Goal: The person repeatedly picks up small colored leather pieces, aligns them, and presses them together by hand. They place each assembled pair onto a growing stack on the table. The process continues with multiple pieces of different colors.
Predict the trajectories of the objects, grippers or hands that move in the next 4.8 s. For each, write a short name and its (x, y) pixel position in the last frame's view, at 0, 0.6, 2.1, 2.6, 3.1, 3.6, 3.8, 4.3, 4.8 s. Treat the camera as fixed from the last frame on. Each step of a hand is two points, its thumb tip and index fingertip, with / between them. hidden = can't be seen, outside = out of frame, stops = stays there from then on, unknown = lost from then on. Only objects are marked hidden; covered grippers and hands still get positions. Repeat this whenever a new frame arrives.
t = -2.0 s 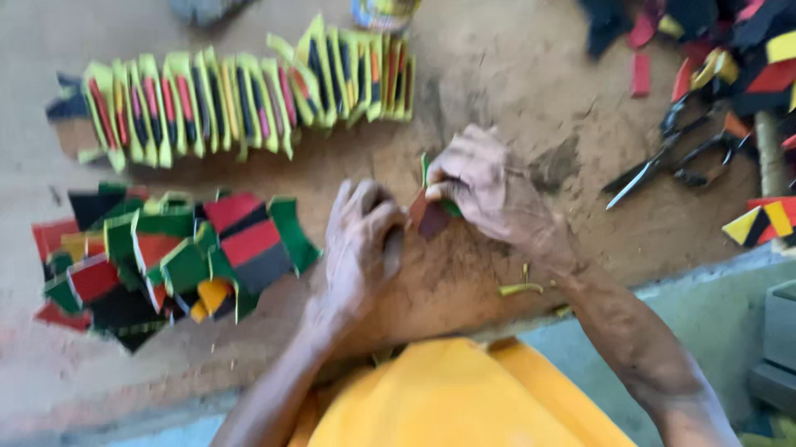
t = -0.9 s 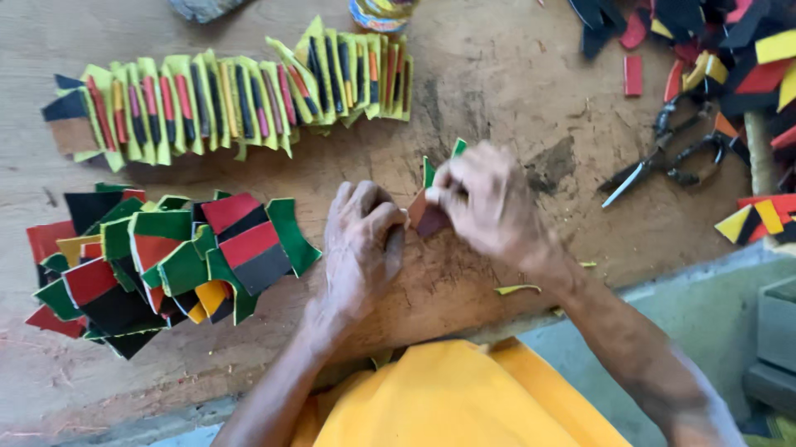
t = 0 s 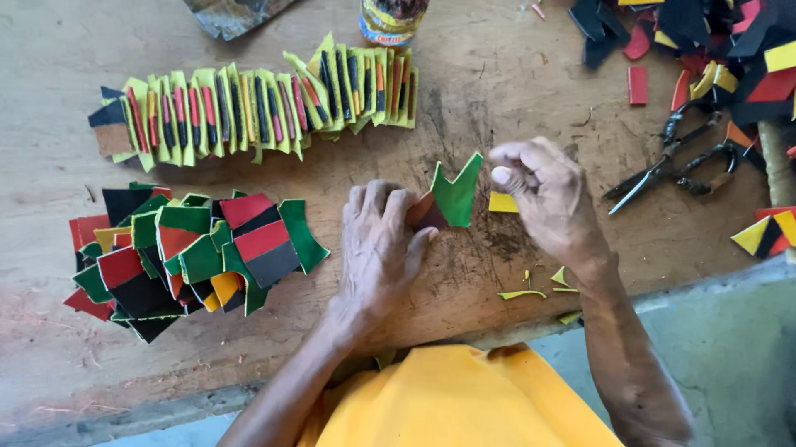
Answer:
notched green, brown and maroon leather piece: (448, 199) (331, 230) (289, 242) stops
black and brown leather piece: hidden hidden hidden (454, 99) (476, 143) (446, 169) (467, 186) (440, 169) (431, 171)
angular green leather strip: hidden hidden hidden (467, 92) (490, 161) (451, 213) (453, 244) (499, 169) (470, 175)
left hand: (430, 234)/(416, 199) (446, 312)/(443, 299) (417, 141)/(428, 63) (401, 132)/(427, 78) (461, 159)/(461, 122) (430, 172)/(435, 145) (442, 176)/(449, 156) (448, 174)/(445, 139) (442, 173)/(441, 151)
right hand: (491, 184)/(495, 165) (362, 216)/(352, 169) (433, 115)/(453, 71) (466, 106)/(464, 64) (511, 164)/(517, 151) (463, 203)/(456, 204) (478, 238)/(472, 234) (496, 176)/(505, 154) (479, 174)/(479, 156)

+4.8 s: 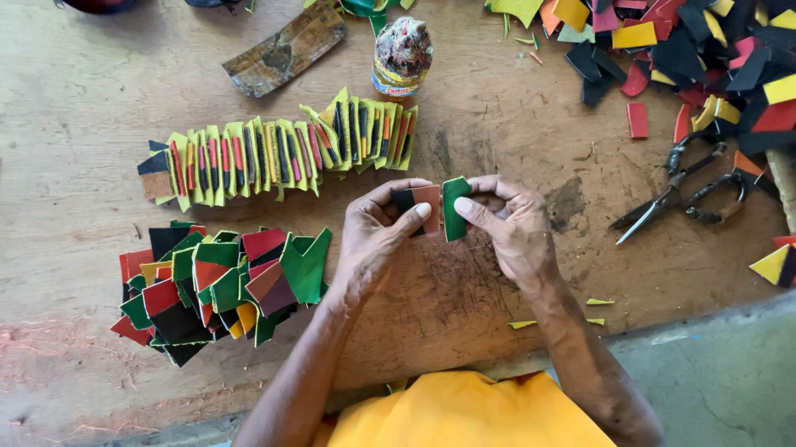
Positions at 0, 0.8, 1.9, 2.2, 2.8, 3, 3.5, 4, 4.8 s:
right hand: (463, 206)/(463, 189) (502, 174)/(461, 183) (457, 210)/(452, 184) (459, 204)/(457, 182) (455, 206)/(452, 181) (453, 208)/(453, 184) (447, 209)/(446, 196) (449, 210)/(449, 194) (451, 225)/(454, 214)

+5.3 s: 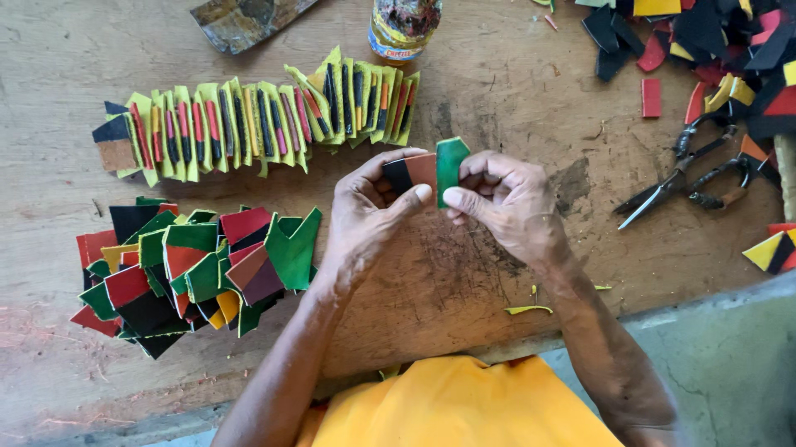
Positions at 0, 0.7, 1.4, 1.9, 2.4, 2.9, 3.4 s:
black and brown leather piece: (410, 175) (415, 183) (417, 187) (410, 183) (417, 194) (426, 218) (455, 214)
angular green leather strip: (450, 170) (455, 177) (454, 181) (449, 176) (450, 195) (454, 207) (481, 201)
left hand: (429, 192)/(421, 154) (434, 202)/(426, 158) (439, 212)/(430, 152) (437, 209)/(421, 144) (430, 193)/(431, 183) (439, 202)/(440, 191) (456, 236)/(444, 195)
right hand: (450, 193)/(454, 180) (448, 206)/(444, 193) (460, 204)/(446, 215) (451, 205)/(449, 210) (450, 188)/(449, 181) (449, 196)/(448, 188) (525, 216)/(539, 206)

